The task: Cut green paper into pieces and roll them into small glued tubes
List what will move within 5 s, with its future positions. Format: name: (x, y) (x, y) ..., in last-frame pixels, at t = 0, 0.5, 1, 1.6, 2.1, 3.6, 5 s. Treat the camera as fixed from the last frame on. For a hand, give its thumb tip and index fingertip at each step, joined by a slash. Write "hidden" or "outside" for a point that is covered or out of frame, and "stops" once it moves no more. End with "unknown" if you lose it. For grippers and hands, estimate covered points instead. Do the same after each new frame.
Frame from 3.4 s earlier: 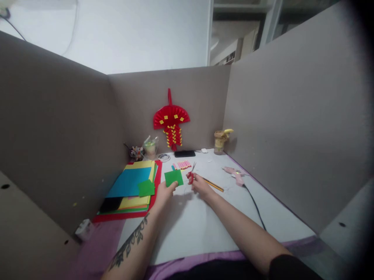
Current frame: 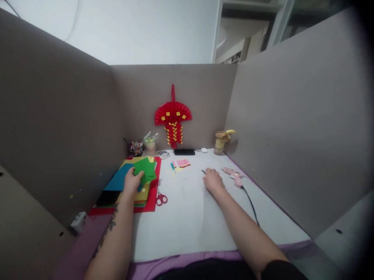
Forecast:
yellow pencil: (207, 176) (180, 189) (168, 187) (168, 186) (208, 171) (209, 176) (209, 176)
green paper square: hidden (146, 170) (146, 171) (149, 171) (171, 180) (178, 182) (179, 185)
right hand: (204, 177)/(204, 173) (176, 182)/(175, 182) (176, 185)/(175, 176) (171, 191)/(171, 185) (199, 173)/(200, 168) (185, 184)/(182, 170) (184, 177)/(183, 180)

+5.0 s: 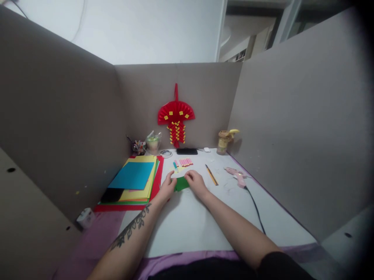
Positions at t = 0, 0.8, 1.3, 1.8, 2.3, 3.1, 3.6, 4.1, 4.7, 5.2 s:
green paper square: (182, 184) (181, 181) (177, 178) (180, 182) (182, 183) (183, 183) (183, 183) (184, 183) (183, 182) (189, 180)
green paper square: hidden hidden hidden hidden hidden hidden hidden (181, 177) (180, 177) (147, 167)
left hand: (177, 181)/(174, 172) (176, 181)/(174, 171) (173, 176)/(169, 169) (174, 182)/(175, 178) (175, 185)/(175, 188) (176, 186)/(174, 191) (176, 186)/(176, 189) (176, 182)/(174, 187) (175, 182)/(173, 186) (143, 171)/(143, 173)
right hand: (187, 176)/(186, 178) (186, 179)/(184, 179) (190, 175)/(186, 169) (186, 181)/(186, 181) (187, 181)/(186, 177) (189, 176)/(187, 177) (188, 181)/(190, 183) (188, 180)/(188, 178) (187, 182)/(189, 180) (193, 175)/(193, 175)

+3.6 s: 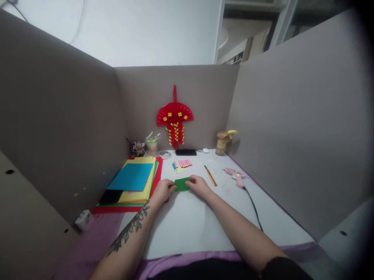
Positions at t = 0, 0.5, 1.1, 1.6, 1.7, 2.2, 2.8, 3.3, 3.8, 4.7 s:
green paper square: (182, 184) (183, 184) (182, 183) (188, 181) (188, 182) (189, 188) (185, 188) (183, 185) (184, 183) (172, 176)
green paper square: hidden (180, 178) (178, 178) (146, 169) (136, 177) stops
left hand: (176, 187)/(175, 191) (175, 183)/(173, 188) (174, 184)/(172, 187) (142, 173)/(142, 175) (135, 173)/(131, 171) (147, 195)/(147, 179) (165, 190)/(167, 183) (168, 197)/(170, 191) (171, 199)/(173, 192) (171, 182)/(170, 179)
right hand: (187, 183)/(189, 185) (187, 181)/(187, 179) (186, 183)/(188, 182) (192, 176)/(192, 176) (192, 176)/(192, 178) (193, 182)/(192, 178) (183, 195)/(182, 183) (198, 180)/(192, 173) (188, 185)/(188, 181) (188, 179)/(186, 171)

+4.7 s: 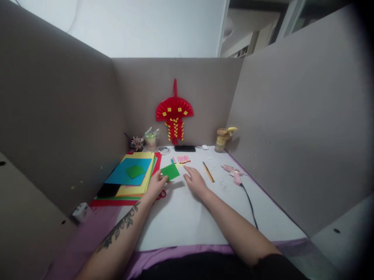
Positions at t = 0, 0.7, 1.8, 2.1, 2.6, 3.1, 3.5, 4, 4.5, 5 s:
green paper square: (169, 172) (193, 167) (179, 189) (179, 188) (181, 187) stops
blue paper sheet: (129, 171) (129, 171) (129, 171) (128, 172) (126, 168) (124, 165) (124, 173) (132, 170) stops
thin roll of tape: hidden hidden hidden hidden (139, 177) (133, 177) (167, 174) (182, 171) (181, 171) (182, 176)
left hand: (169, 177)/(168, 175) (187, 193)/(186, 184) (138, 184)/(142, 174) (128, 188)/(133, 173) (134, 177)/(137, 173) (129, 172)/(131, 171) (139, 176)/(141, 169) (174, 171)/(176, 164) (173, 172)/(176, 173) (177, 176)/(180, 177)
right hand: (186, 175)/(185, 167) (196, 168)/(197, 168) (178, 194)/(176, 182) (177, 197)/(176, 183) (177, 192)/(175, 180) (135, 180)/(136, 179) (173, 168)/(174, 171) (191, 172)/(189, 173) (189, 174)/(186, 171) (189, 176)/(184, 174)

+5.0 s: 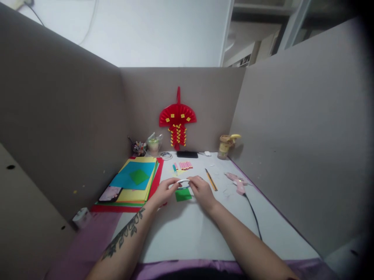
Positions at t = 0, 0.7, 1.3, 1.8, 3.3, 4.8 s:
thin roll of tape: (183, 183) (184, 187) (173, 187) (145, 177) stops
left hand: (179, 183)/(182, 184) (180, 189)/(186, 188) (175, 186)/(177, 190) (165, 181)/(166, 174) (177, 192)/(180, 194) (175, 195)/(178, 194)
right hand: (191, 183)/(186, 181) (192, 182)/(189, 182) (192, 182)/(192, 185) (190, 184)/(190, 186) (183, 190)/(184, 187) (183, 194)/(185, 191)

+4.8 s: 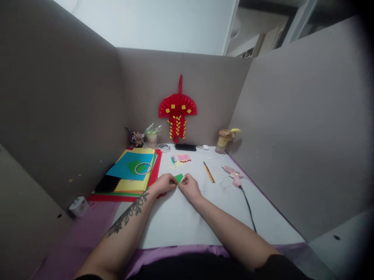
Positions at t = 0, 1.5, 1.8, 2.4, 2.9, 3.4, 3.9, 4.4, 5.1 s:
green paper square: (179, 180) (180, 179) (180, 180) (179, 180) (179, 180) (179, 181) (181, 169) (183, 176) (188, 172)
right hand: (181, 185)/(183, 183) (188, 181)/(187, 182) (188, 181)/(187, 183) (191, 180)/(191, 181) (188, 180)/(186, 180) (190, 179)/(186, 176) (184, 175)/(186, 176) (187, 178)/(190, 176) (189, 175)/(189, 174)

